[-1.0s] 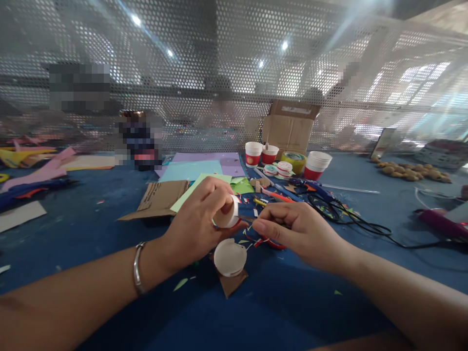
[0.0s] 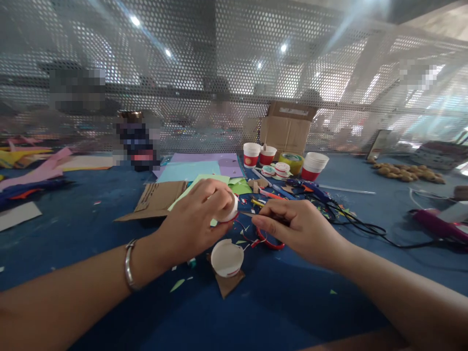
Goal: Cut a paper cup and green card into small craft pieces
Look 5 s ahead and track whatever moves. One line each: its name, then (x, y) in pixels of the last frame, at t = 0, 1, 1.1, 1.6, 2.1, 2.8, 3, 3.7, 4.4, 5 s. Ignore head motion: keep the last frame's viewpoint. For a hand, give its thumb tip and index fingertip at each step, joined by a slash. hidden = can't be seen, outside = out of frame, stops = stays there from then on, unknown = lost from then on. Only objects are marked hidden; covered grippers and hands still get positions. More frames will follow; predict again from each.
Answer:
trimmed red and white paper cup base: (228, 208) (235, 214) (235, 216) (236, 220) (237, 222) (236, 223) (237, 222) (235, 222) (235, 227) (230, 219)
small scissors with dark red handles: (256, 216) (262, 212) (262, 213) (264, 217) (265, 218) (264, 215) (265, 215) (265, 211) (262, 213) (268, 200)
left hand: (229, 215)/(228, 211) (240, 214)/(228, 216) (242, 217)/(229, 218) (247, 219)/(229, 219) (246, 221)/(228, 220) (246, 223)/(230, 220) (245, 224)/(230, 221) (244, 220)/(235, 215) (247, 210)/(234, 220) (244, 207)/(236, 216)
right hand: (253, 220)/(266, 235) (254, 221)/(262, 218) (255, 222)/(261, 218) (256, 224)/(261, 220) (257, 225)/(263, 224) (258, 222)/(264, 223) (258, 221)/(266, 222) (260, 218)/(268, 221) (257, 219)/(271, 227) (258, 206)/(268, 212)

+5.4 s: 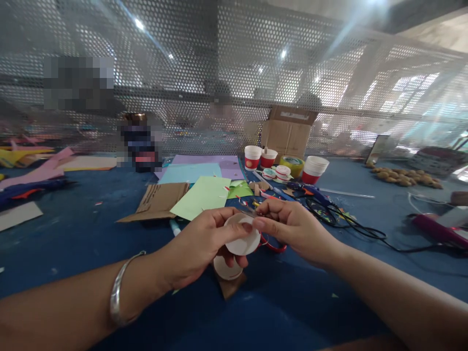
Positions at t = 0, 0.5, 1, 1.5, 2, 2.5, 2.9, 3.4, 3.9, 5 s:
trimmed red and white paper cup base: (242, 234) (241, 230) (238, 216) (253, 219) (243, 208) (238, 201) (236, 200) (235, 212) stops
small scissors with dark red handles: (260, 213) (267, 211) (275, 204) (273, 202) (268, 204) (258, 216) (258, 216) (260, 220) stops
left hand: (260, 225)/(253, 233) (256, 226)/(252, 233) (249, 223)/(248, 219) (264, 236)/(257, 216) (253, 224)/(240, 198) (244, 217)/(237, 192) (244, 218)/(234, 192) (250, 228)/(241, 199) (253, 228)/(236, 215) (241, 220)/(242, 218)
right hand: (251, 226)/(256, 224) (253, 227)/(262, 227) (260, 209)/(262, 208) (263, 208)/(265, 215) (264, 204)/(267, 218) (257, 215)/(278, 234) (257, 215)/(278, 234) (254, 222)/(266, 236) (255, 222)/(268, 235) (255, 227)/(272, 241)

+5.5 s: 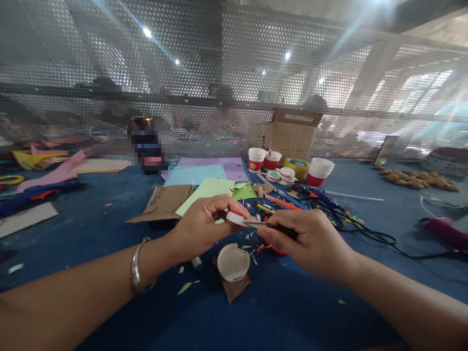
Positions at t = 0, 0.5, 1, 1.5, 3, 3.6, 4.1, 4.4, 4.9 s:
notched white paper cup base: (233, 262) (233, 262) (233, 262) (233, 262) (239, 231) (247, 223) (247, 216) (251, 220) (252, 217)
small scissors with dark red handles: (266, 224) (266, 225) (278, 205) (275, 206) hidden (273, 264) (273, 264) hidden hidden
left hand: (248, 225)/(249, 222) (247, 225)/(250, 224) (245, 221)/(246, 221) (234, 220)/(236, 219) (233, 217)/(223, 228) (243, 208)/(243, 208) (248, 214)/(236, 213) (253, 221)/(236, 220) (255, 220)/(236, 224)
right hand: (261, 230)/(279, 245) (261, 229)/(281, 244) (266, 212)/(282, 225) (264, 209)/(279, 220) (250, 237)/(246, 234) (255, 219)/(259, 222) (251, 226)/(252, 205) (253, 228)/(247, 205) (254, 229)/(251, 200)

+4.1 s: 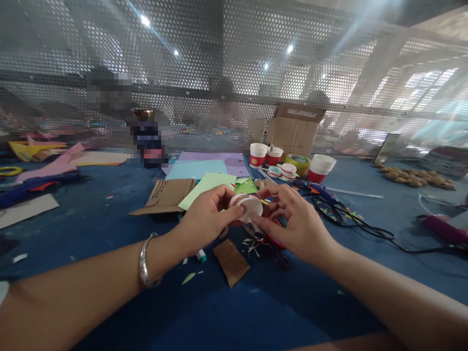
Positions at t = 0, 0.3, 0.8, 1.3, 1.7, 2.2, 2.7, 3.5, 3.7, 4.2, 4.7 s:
trimmed red and white paper cup base: (240, 206) (244, 207) (243, 205) (245, 211) (246, 212) (246, 213) (246, 215) (244, 216) (245, 219) (244, 215) (246, 213)
notched white paper cup base: (251, 209) (255, 212) (257, 209) (257, 214) (258, 216) (258, 217) (258, 220) (255, 219) (256, 222) (255, 217) (256, 216)
left hand: (252, 206)/(240, 206) (257, 213)/(240, 213) (260, 211)/(241, 216) (264, 230)/(246, 222) (262, 236)/(247, 224) (264, 240)/(260, 223) (264, 242)/(263, 219) (263, 248)/(236, 231) (263, 255)/(237, 235) (264, 244)/(244, 231) (262, 241)/(250, 226)
right hand: (255, 219)/(256, 198) (256, 221)/(251, 197) (258, 221)/(256, 192) (259, 229)/(254, 200) (259, 234)/(257, 206) (258, 236)/(261, 207) (259, 238)/(259, 210) (255, 241)/(257, 206) (256, 243)/(258, 210) (257, 237)/(257, 207) (260, 233)/(259, 208)

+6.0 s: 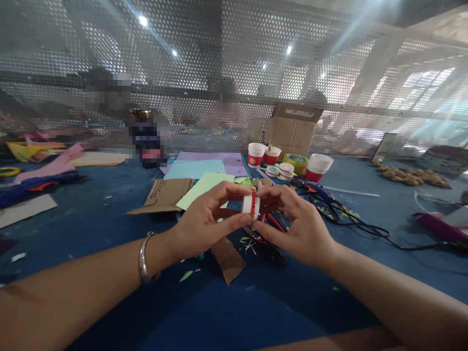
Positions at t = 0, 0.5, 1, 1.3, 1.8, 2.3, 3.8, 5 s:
trimmed red and white paper cup base: (248, 205) (247, 209) (246, 206) (246, 204) (245, 207) (248, 208) (243, 217) (245, 203)
notched white paper cup base: (256, 207) (255, 211) (253, 209) (254, 206) (256, 207) (257, 208) (251, 217) (253, 203)
left hand: (251, 219)/(252, 196) (251, 221)/(256, 202) (254, 214)/(256, 196) (250, 222)/(256, 190) (250, 225)/(258, 195) (256, 226)/(259, 196) (252, 200)/(256, 214) (252, 216)/(253, 192)
right hand: (256, 225)/(257, 199) (252, 226)/(257, 202) (260, 221)/(257, 202) (259, 218)/(258, 197) (259, 217)/(258, 201) (260, 221)/(268, 215) (254, 218)/(256, 217) (256, 218)/(254, 195)

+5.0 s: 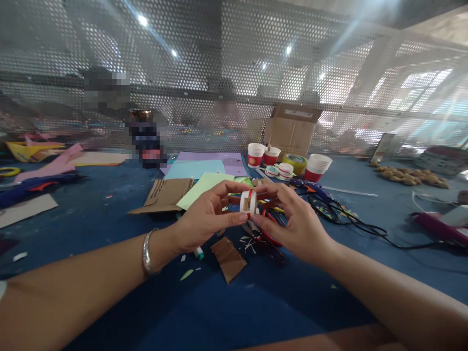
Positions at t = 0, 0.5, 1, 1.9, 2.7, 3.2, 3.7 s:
trimmed red and white paper cup base: (245, 203) (242, 205) (242, 210) (243, 208) (239, 205) (233, 203) (237, 207)
notched white paper cup base: (253, 203) (251, 205) (245, 212) (243, 216) (242, 213) (236, 210) (239, 214)
left hand: (251, 215)/(252, 192) (251, 211)/(250, 194) (251, 206)/(250, 198) (253, 212)/(248, 206) (253, 211)/(247, 206) (250, 210)/(245, 210) (250, 216)/(247, 215)
right hand: (255, 217)/(253, 194) (254, 217)/(252, 196) (248, 225)/(247, 200) (254, 223)/(251, 203) (255, 216)/(249, 204) (257, 215)/(246, 205) (258, 215)/(254, 214)

